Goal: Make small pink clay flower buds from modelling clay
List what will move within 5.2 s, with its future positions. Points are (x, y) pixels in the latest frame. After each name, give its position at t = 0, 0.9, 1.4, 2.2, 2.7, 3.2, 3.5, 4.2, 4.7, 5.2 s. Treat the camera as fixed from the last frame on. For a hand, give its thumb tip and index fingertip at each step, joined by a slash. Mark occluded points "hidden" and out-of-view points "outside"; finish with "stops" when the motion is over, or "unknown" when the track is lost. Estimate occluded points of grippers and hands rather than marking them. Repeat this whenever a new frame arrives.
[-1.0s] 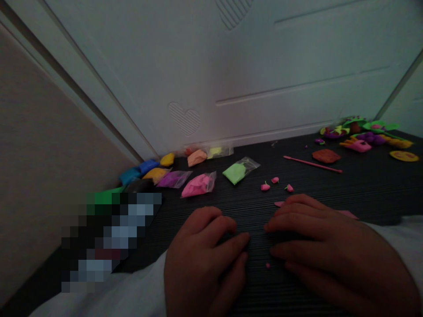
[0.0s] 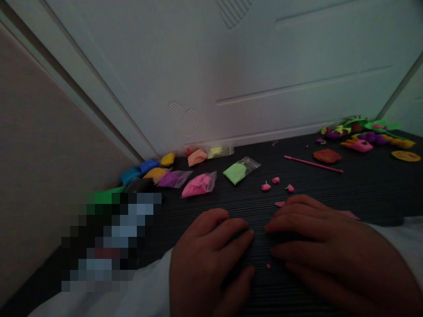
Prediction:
left hand: (248, 261)/(260, 236) (239, 249)/(256, 247) (243, 255)/(258, 245) (245, 256)/(260, 238) (243, 256)/(257, 238) (243, 252)/(257, 239) (246, 256)/(260, 234) (244, 255)/(260, 236) (239, 246)/(253, 238) (241, 245)/(257, 239)
right hand: (292, 261)/(274, 264) (292, 264)/(275, 266) (286, 249)/(269, 241) (283, 245)/(270, 240) (284, 254)/(277, 252) (286, 255)/(272, 251) (284, 254)/(279, 250) (284, 244)/(266, 232) (287, 239)/(267, 234) (289, 244)/(274, 242)

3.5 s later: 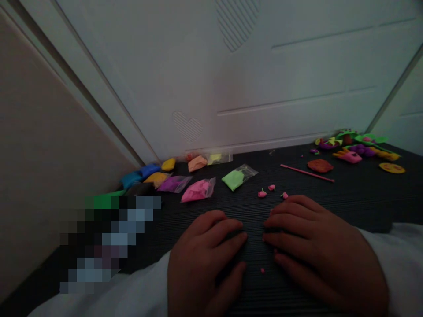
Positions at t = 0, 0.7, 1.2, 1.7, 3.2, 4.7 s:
left hand: (241, 260)/(255, 239) (240, 260)/(255, 241) (235, 250)/(248, 243) (236, 249)/(252, 243) (236, 251)/(247, 247) (237, 254)/(246, 242)
right hand: (277, 259)/(272, 254) (277, 249)/(261, 237) (280, 244)/(261, 239) (282, 249)/(268, 247) (293, 265)/(272, 253) (301, 236)/(281, 235)

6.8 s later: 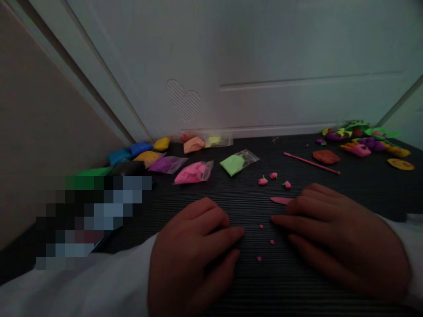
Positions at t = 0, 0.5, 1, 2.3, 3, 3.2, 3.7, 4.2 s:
left hand: (233, 248)/(246, 240) (232, 246)/(244, 234) (229, 240)/(246, 226) (225, 237)/(244, 227) (226, 238)/(244, 233) (226, 237)/(245, 231) (229, 238)/(246, 235) (229, 238)/(245, 236)
right hand: (293, 237)/(271, 226) (291, 236)/(271, 226) (300, 231)/(282, 226) (302, 238)/(280, 237) (302, 234)/(276, 225) (302, 235)/(276, 228) (301, 230)/(285, 232) (299, 233)/(281, 231)

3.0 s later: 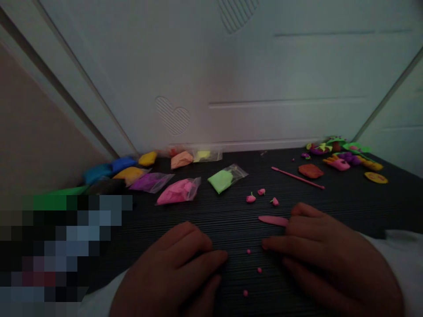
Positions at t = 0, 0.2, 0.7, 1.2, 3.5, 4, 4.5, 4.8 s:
right hand: (289, 260)/(262, 251) (289, 261)/(263, 253) (288, 255)/(272, 258) (287, 259)/(268, 257) (288, 257)/(270, 260) (287, 259)/(269, 262) (288, 259)/(269, 259) (289, 259)/(273, 263)

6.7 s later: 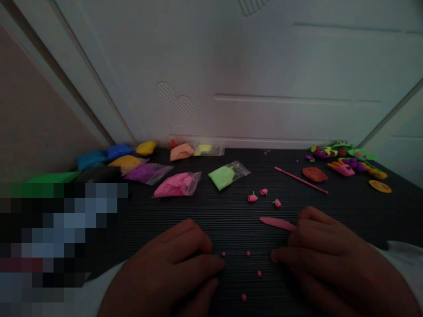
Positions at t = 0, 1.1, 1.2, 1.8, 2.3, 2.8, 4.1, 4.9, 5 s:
right hand: (297, 264)/(276, 269) (301, 272)/(279, 269) (302, 270)/(277, 264) (295, 275)/(272, 260) (296, 277)/(275, 267) (293, 280)/(272, 265) (291, 283)/(270, 266) (274, 273)/(249, 250) (272, 276)/(246, 251)

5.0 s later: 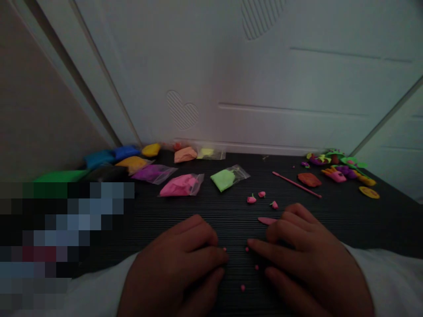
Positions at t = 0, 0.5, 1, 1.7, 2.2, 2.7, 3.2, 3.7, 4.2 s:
small pink clay ball: (247, 249) hidden hidden hidden hidden hidden hidden hidden (255, 257)
left hand: (215, 264)/(232, 269) (215, 265)/(230, 271) (216, 270)/(228, 275) (216, 269)/(229, 273) (216, 269)/(229, 274) (221, 264)/(237, 260) (245, 274)/(256, 262) (237, 267)/(250, 272) (235, 267)/(248, 275)
right hand: (268, 267)/(245, 245) (266, 272)/(246, 254) (264, 269)/(244, 255) (264, 265)/(242, 251) (262, 266)/(240, 252) (269, 253)/(262, 255) (269, 263)/(260, 263) (262, 254)/(253, 256) (270, 264)/(261, 269)

